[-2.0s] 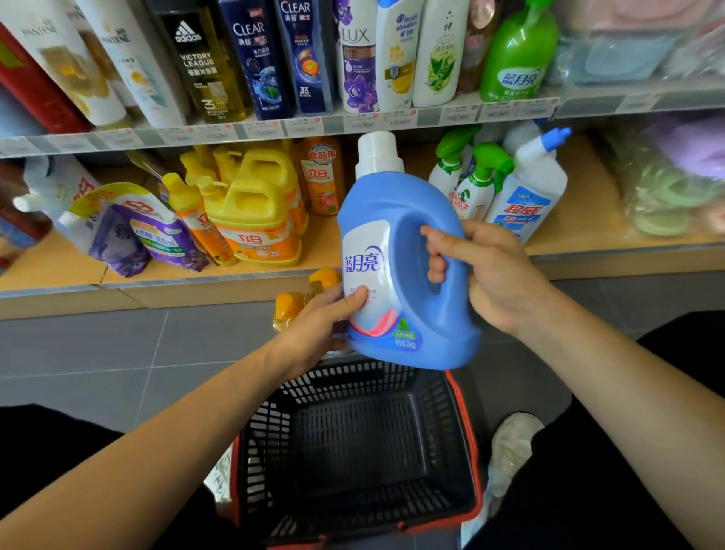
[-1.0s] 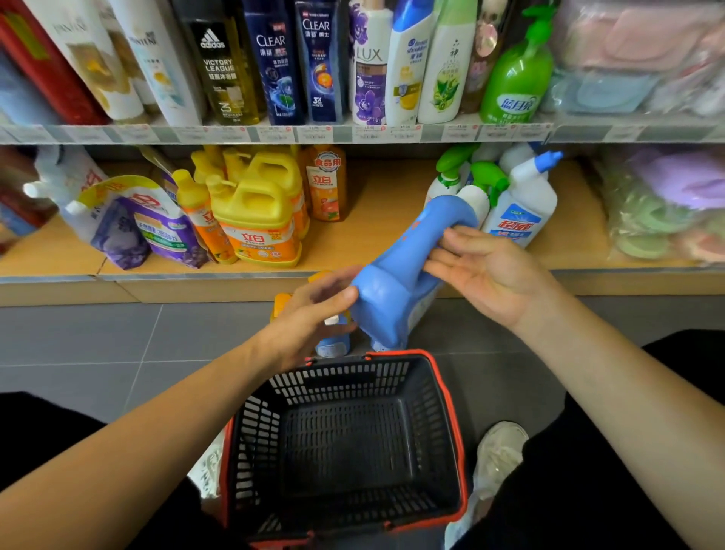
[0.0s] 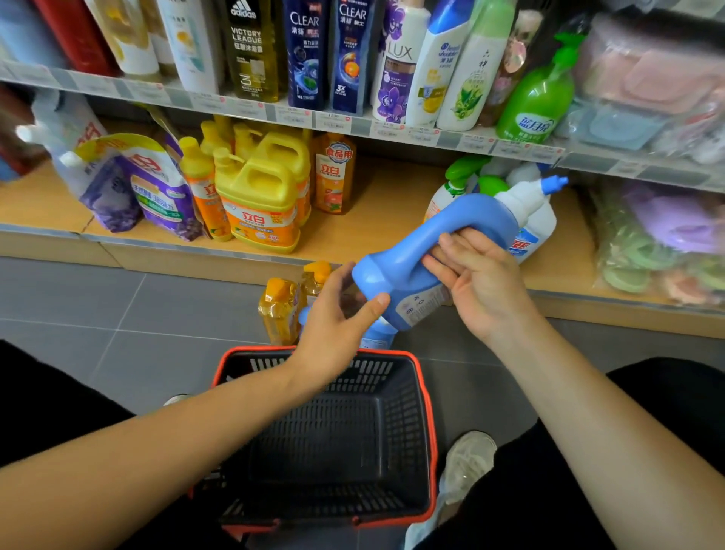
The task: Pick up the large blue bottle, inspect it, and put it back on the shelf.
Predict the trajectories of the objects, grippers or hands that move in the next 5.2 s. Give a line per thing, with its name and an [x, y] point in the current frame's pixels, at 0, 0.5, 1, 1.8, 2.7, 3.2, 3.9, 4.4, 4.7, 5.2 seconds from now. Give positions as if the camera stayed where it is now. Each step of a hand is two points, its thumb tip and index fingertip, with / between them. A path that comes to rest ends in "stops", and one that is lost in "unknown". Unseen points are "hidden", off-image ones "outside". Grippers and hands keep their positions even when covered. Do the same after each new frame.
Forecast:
large blue detergent bottle: [433, 259] [417, 236] [427, 231] [366, 273] [342, 232] [338, 223] [404, 265] [424, 229] [406, 218] [400, 201]
left hand: [382, 298]/[359, 264] [384, 307]/[335, 241] [378, 315]/[363, 262] [373, 296]/[366, 250] [319, 221]/[320, 224] [318, 216]/[315, 216] [379, 273]/[397, 250] [372, 195]/[367, 182] [372, 208]/[369, 165] [297, 194]/[300, 170]
right hand: [438, 239]/[437, 220] [453, 206]/[444, 191] [460, 198]/[450, 186] [386, 302]/[360, 250] [338, 308]/[384, 252] [326, 340]/[343, 290] [420, 231]/[393, 236] [419, 217]/[436, 223] [419, 235]/[426, 229] [404, 220]/[412, 228]

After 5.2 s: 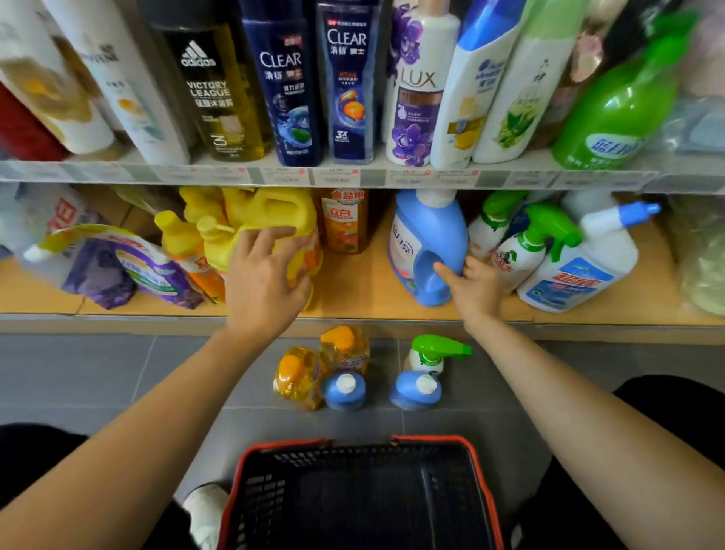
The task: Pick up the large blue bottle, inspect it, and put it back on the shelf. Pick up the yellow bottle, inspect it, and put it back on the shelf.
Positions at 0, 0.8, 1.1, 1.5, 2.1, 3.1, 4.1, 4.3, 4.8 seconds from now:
yellow pump bottle of dish soap: [343, 220] [341, 216] [340, 225] [346, 239] [388, 294] [456, 497] [447, 543] [445, 523] [450, 484]
left hand: [302, 268]/[301, 237] [291, 268]/[275, 222] [295, 265]/[277, 220] [296, 265]/[278, 221] [312, 266]/[296, 230] [391, 457]/[384, 386] [373, 446]/[375, 343] [353, 400]/[367, 332] [344, 383]/[352, 357]
right hand: [436, 267]/[445, 273] [334, 237]/[363, 201] [328, 243]/[359, 218] [340, 259]/[363, 226] [388, 312]/[399, 261] [423, 484]/[445, 372] [407, 494]/[430, 383] [414, 495]/[433, 384] [422, 484]/[442, 363]

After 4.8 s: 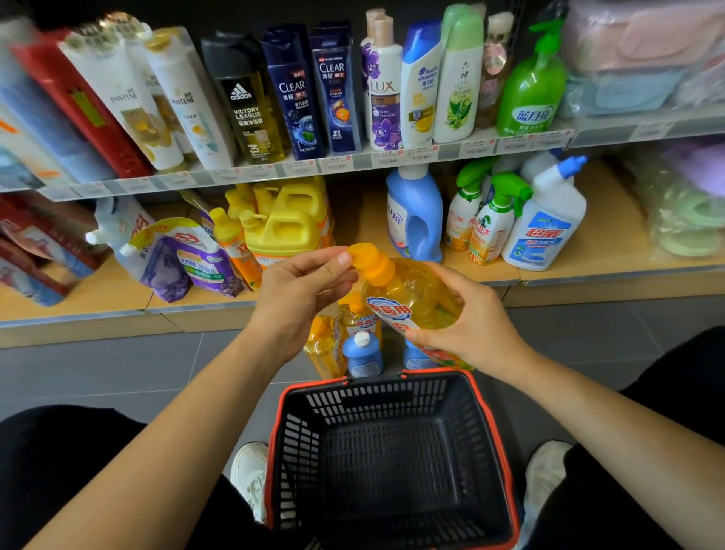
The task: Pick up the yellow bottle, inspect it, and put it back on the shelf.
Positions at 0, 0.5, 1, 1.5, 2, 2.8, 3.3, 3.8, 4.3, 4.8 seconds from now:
yellow pump bottle of dish soap: [412, 304] [418, 315] [413, 298] [392, 274] [421, 258] [395, 304] [373, 310] [365, 267] [354, 248] [370, 247]
left hand: [344, 258]/[349, 251] [384, 284]/[383, 253] [425, 335]/[401, 290] [396, 300]/[395, 279] [413, 337]/[380, 248] [412, 334]/[391, 272] [410, 321]/[382, 270] [385, 271]/[353, 232] [327, 228]/[300, 208] [339, 264]/[337, 266]
right hand: [404, 332]/[414, 260] [410, 310]/[418, 264] [439, 260]/[429, 252] [419, 288]/[423, 244] [445, 257]/[442, 226] [444, 256]/[422, 251] [407, 316]/[384, 287] [444, 269]/[436, 236] [396, 296]/[399, 274] [421, 234]/[420, 228]

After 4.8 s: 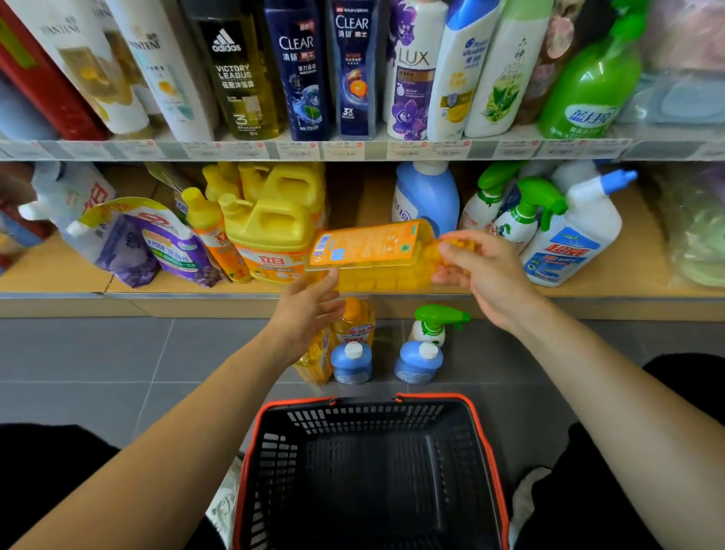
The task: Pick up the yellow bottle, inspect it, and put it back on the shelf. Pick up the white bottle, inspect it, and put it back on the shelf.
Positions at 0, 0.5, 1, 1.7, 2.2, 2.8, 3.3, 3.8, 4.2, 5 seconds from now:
yellow pump bottle of dish soap: [376, 256] [391, 231] [375, 213] [368, 215] [373, 219] [388, 199] [383, 211] stops
white spray bottle with green trigger: [518, 223] [518, 223] [518, 223] [518, 223] [518, 223] [510, 230] [503, 249] [448, 314] [419, 326] [406, 345]
left hand: [337, 273]/[334, 271] [310, 245]/[290, 202] [358, 222]/[349, 196] [355, 209]/[363, 185] [361, 243]/[342, 202] [385, 217]/[348, 192] [390, 267]/[385, 247] [447, 348]/[455, 277] [431, 350]/[415, 310] [376, 259]/[397, 251]
right hand: [440, 249]/[438, 242] [402, 218]/[408, 214] [383, 235]/[393, 209] [358, 246]/[376, 208] [382, 251]/[400, 211] [527, 215]/[548, 216] [514, 215]/[510, 219] [499, 254]/[496, 275] [461, 330]/[450, 291] [437, 395]/[392, 369]

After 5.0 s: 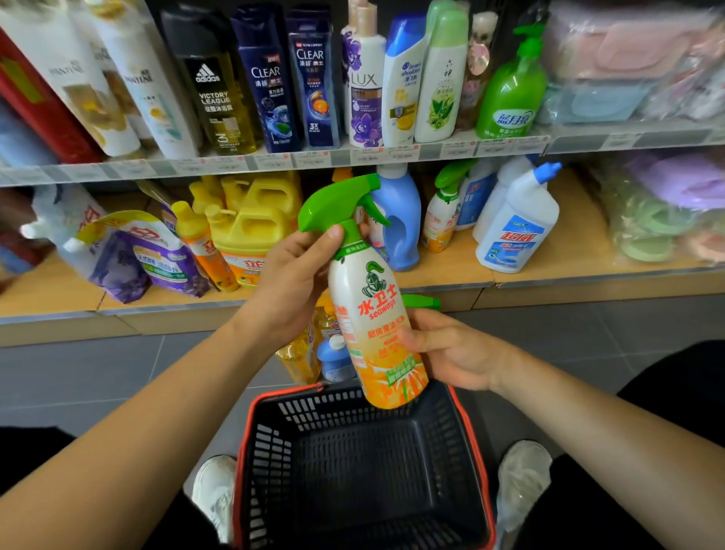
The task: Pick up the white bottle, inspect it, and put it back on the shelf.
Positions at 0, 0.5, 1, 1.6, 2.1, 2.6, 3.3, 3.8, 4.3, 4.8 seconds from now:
white spray bottle with green trigger: [374, 312] [360, 310] [389, 312] [392, 315] [385, 321] [388, 321] [383, 324] [401, 310] [413, 295] [379, 263]
left hand: [339, 232]/[358, 229] [341, 247]/[326, 233] [379, 264]/[354, 247] [373, 273]/[361, 241] [344, 246]/[356, 268] [339, 258]/[356, 251] [338, 255]/[348, 256] [348, 263]/[365, 262] [419, 372]/[391, 323] [362, 298]/[338, 255]
right hand: [394, 334]/[361, 327] [371, 348]/[363, 317] [361, 337]/[378, 270] [366, 336]/[377, 279] [380, 352]/[372, 288] [383, 351]/[372, 289] [381, 359]/[367, 291] [379, 321]/[385, 271] [408, 267]/[407, 253] [395, 286]/[404, 290]

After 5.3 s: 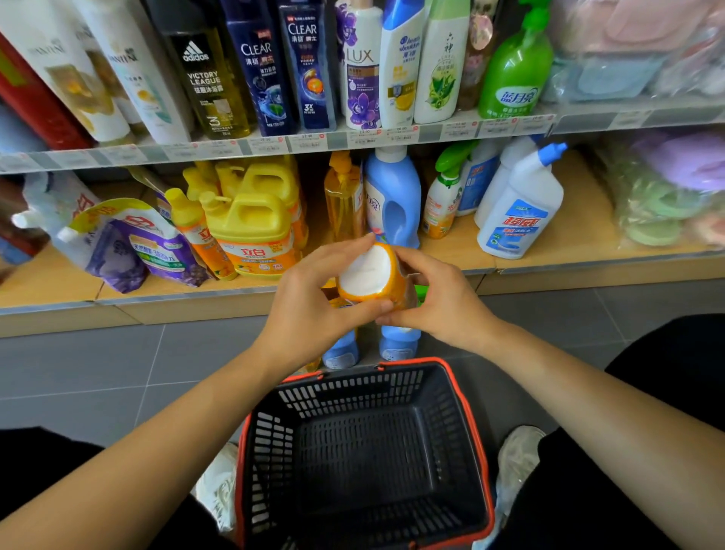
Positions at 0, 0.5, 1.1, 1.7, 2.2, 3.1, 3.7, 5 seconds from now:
white spray bottle with green trigger: [375, 279] [385, 283] [394, 275] [430, 267] [439, 279] [455, 324] [464, 329] [464, 329]
white spray bottle with green trigger: [444, 197] [444, 197] [444, 197] [444, 197] [444, 197] [444, 197] [444, 197] [415, 227]
left hand: [388, 304]/[372, 237] [371, 287]/[372, 268] [379, 314]/[383, 287] [394, 341]/[388, 304] [403, 248]/[407, 262] [427, 310]/[420, 276] [433, 314]/[422, 281] [423, 281]/[404, 223]
right hand: [371, 314]/[376, 245] [373, 312]/[379, 251] [391, 272]/[414, 209] [443, 227]/[448, 229] [458, 265]/[456, 233] [458, 316]/[474, 303] [443, 237]/[466, 222] [408, 233]/[425, 219]

